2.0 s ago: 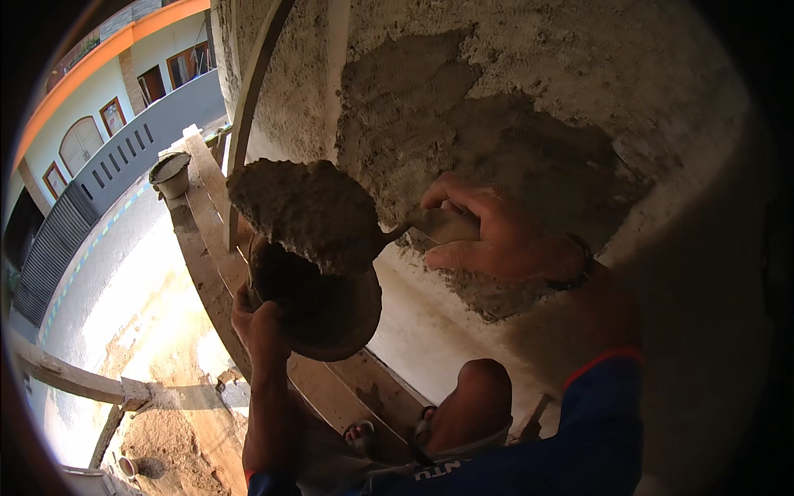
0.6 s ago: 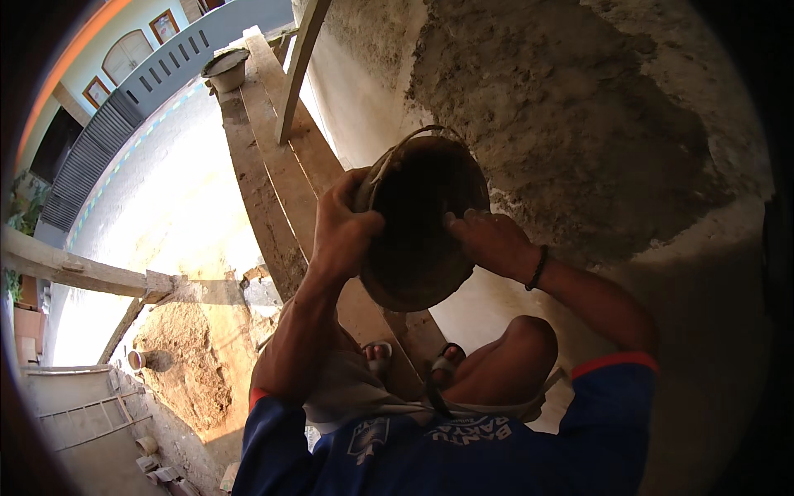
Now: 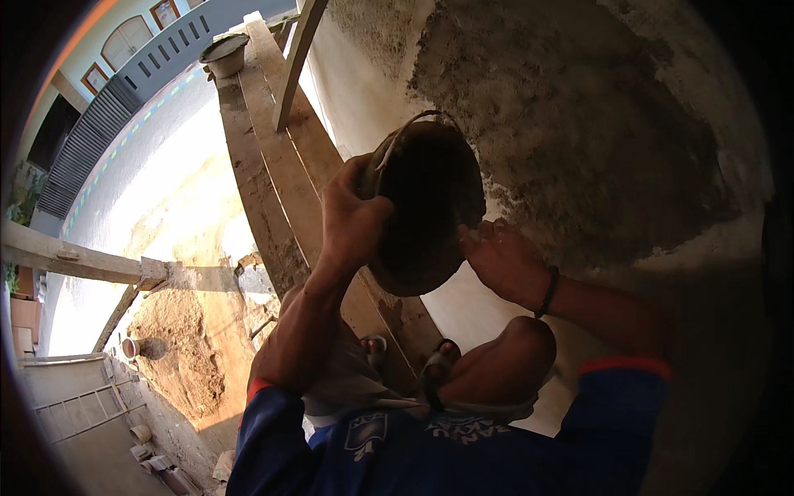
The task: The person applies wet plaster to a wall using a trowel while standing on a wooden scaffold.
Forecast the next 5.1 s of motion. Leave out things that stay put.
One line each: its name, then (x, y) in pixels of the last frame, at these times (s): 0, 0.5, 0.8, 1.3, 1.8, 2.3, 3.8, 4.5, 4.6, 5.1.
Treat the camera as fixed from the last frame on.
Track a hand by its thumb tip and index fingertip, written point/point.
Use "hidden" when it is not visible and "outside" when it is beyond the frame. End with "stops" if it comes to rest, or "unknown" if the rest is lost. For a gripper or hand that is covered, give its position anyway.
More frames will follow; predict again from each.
small mortar-stained bucket: (422, 207) (427, 201) (403, 204) (412, 187) (375, 170) (355, 173) (414, 191) (422, 194) (421, 193) (418, 184)
wooden-handled trowel: (454, 228) (467, 230) (428, 245) (437, 208) (421, 99) outside (438, 168) (461, 218) (464, 226) (453, 210)
left hand: (387, 205)/(386, 161) (400, 204)/(401, 157) (400, 203)/(395, 161) (375, 186)/(364, 154) (332, 178)/(319, 147) (312, 193)/(301, 159) (371, 190)/(372, 151) (384, 194)/(381, 152) (383, 192)/(380, 150) (396, 186)/(394, 142)
right hand: (478, 250)/(470, 227) (480, 242)/(481, 237) (435, 255)/(431, 242) (461, 233)/(469, 219) (482, 148)/(487, 108) outside (466, 186)/(449, 167) (485, 236)/(473, 219) (492, 238)/(481, 220) (471, 227)/(464, 210)

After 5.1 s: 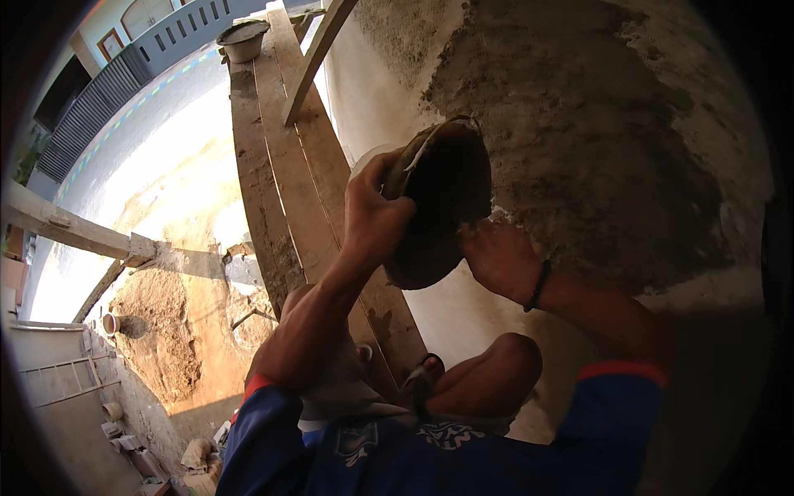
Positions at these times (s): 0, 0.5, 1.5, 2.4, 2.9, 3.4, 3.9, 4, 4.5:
small mortar-stained bucket: (429, 202) (401, 203) (414, 176) (409, 183) (429, 181) (440, 210) (450, 226) (454, 231) (434, 230)
wooden-handled trowel: (458, 229) (434, 247) (497, 138) (665, 128) (465, 197) (481, 235) (476, 211) (478, 218) (449, 277)
left hand: (407, 201)/(410, 156) (415, 207)/(414, 167) (367, 182)/(355, 145) (359, 185)/(350, 152) (374, 188)/(371, 145) (396, 202)/(397, 162) (415, 218)/(421, 178) (419, 221)/(426, 179) (435, 238)/(445, 190)
right hand: (474, 249)/(468, 231) (424, 263)/(421, 256) (520, 198)/(534, 171) (660, 143)/(658, 137) (493, 232)/(482, 203) (505, 247)/(489, 225) (490, 239)/(484, 217) (493, 251)/(487, 237) (461, 294)/(451, 281)

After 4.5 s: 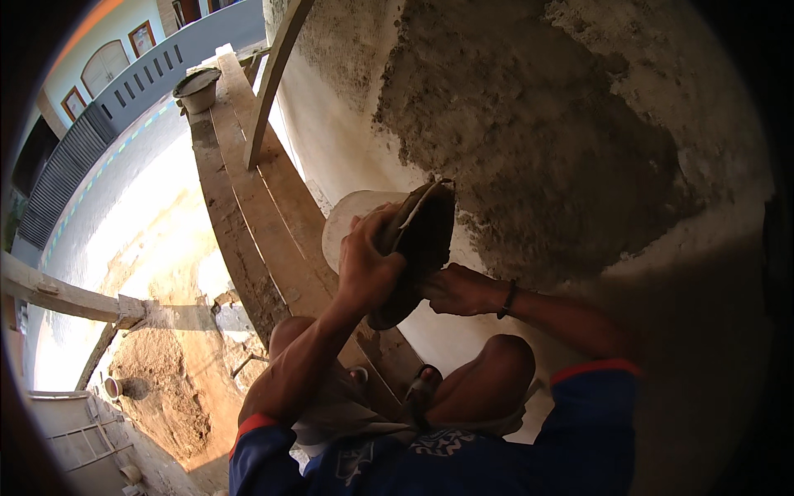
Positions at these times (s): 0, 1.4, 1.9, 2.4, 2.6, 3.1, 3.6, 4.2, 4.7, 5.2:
small mortar-stained bucket: (395, 246) (326, 208) (345, 208) (358, 212) (352, 214) (368, 219) (355, 223) (385, 211) (397, 228) (405, 230)
wooden-handled trowel: (422, 288) (445, 243) (609, 177) (504, 186) (520, 189) (605, 187) (503, 253) (468, 265) (428, 237) (417, 254)
left hand: (396, 253)/(399, 207) (294, 221)/(281, 191) (306, 216)/(293, 189) (320, 217)/(308, 187) (318, 216)/(305, 186) (333, 219)/(324, 189) (327, 222)/(318, 191) (332, 223)/(325, 180) (345, 238)/(348, 188) (359, 230)/(358, 188)
right hand: (436, 301)/(425, 291) (517, 279)/(504, 238) (617, 200)/(618, 187) (506, 200)/(515, 189) (529, 202)/(537, 193) (611, 212)/(621, 195) (561, 268)/(552, 234) (507, 288)/(501, 263) (458, 245)/(444, 231) (446, 266)/(430, 248)

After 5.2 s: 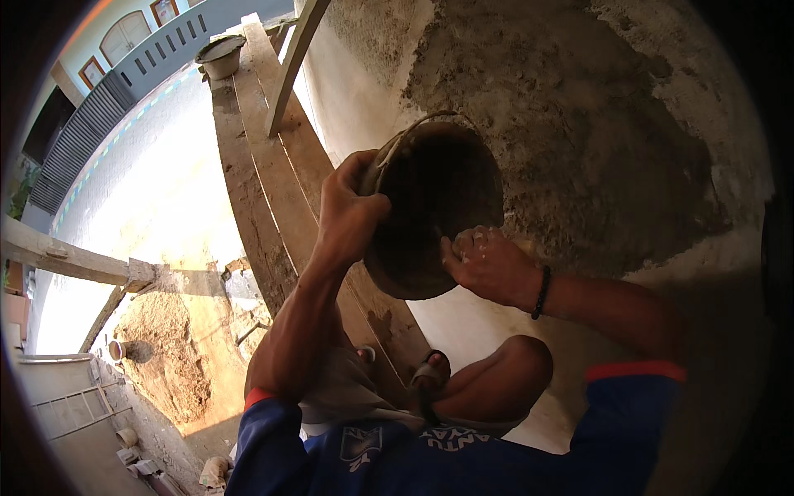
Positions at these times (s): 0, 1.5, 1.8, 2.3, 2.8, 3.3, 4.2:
small mortar-stained bucket: (432, 208) (401, 187) (408, 183) (429, 167) (399, 153) (404, 165) (390, 170)
wooden-handled trowel: (440, 236) (438, 252) (458, 245) (470, 194) (490, 117) (582, 43) (582, 49)
left hand: (383, 204)/(385, 160) (430, 203)/(428, 166) (403, 192)/(396, 151) (381, 185)/(366, 140) (348, 174)/(331, 139) (345, 186)/(332, 151) (350, 177)/(338, 145)
right hand: (470, 251)/(455, 231) (432, 265)/(431, 253) (449, 257)/(439, 241) (490, 232)/(486, 214) (525, 199)/(540, 153) (633, 89)/(618, 72) (586, 63)/(596, 55)

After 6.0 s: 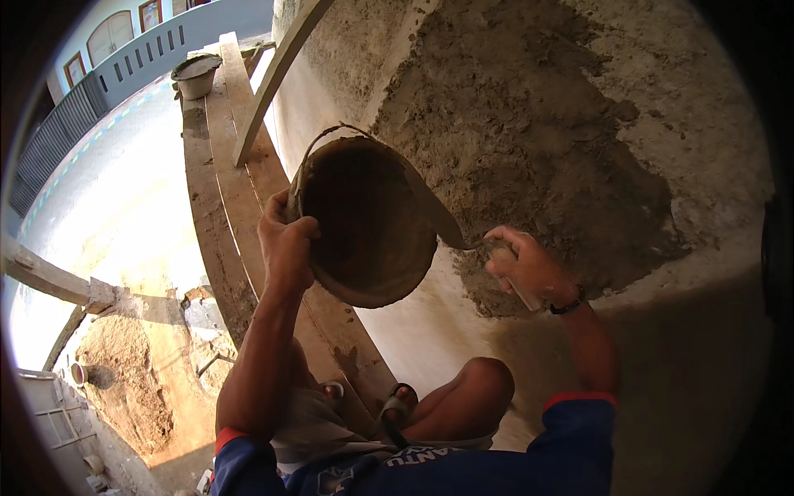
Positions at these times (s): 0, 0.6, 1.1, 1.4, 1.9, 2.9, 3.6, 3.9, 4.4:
small mortar-stained bucket: (363, 222) (379, 231) (379, 232) (383, 232) (375, 233) (390, 209) (343, 224) (331, 205) (352, 217)
wooden-handled trowel: (464, 242) (390, 231) (407, 235) (406, 222) (399, 251) (439, 202) (388, 278) (441, 227) (285, 59)
left hand: (310, 223)/(299, 194) (323, 241)/(322, 189) (335, 233)/(334, 194) (336, 233)/(334, 196) (340, 232)/(333, 195) (350, 234)/(347, 181) (314, 215)/(304, 186) (297, 210)/(284, 182) (311, 216)/(303, 189)
right hand: (493, 257)/(485, 234) (419, 258)/(406, 236) (436, 258)/(425, 238) (432, 256)/(420, 235) (426, 265)/(418, 247) (456, 224)/(454, 195) (420, 286)/(403, 289) (478, 251)/(466, 239) (494, 130)/(478, 44)

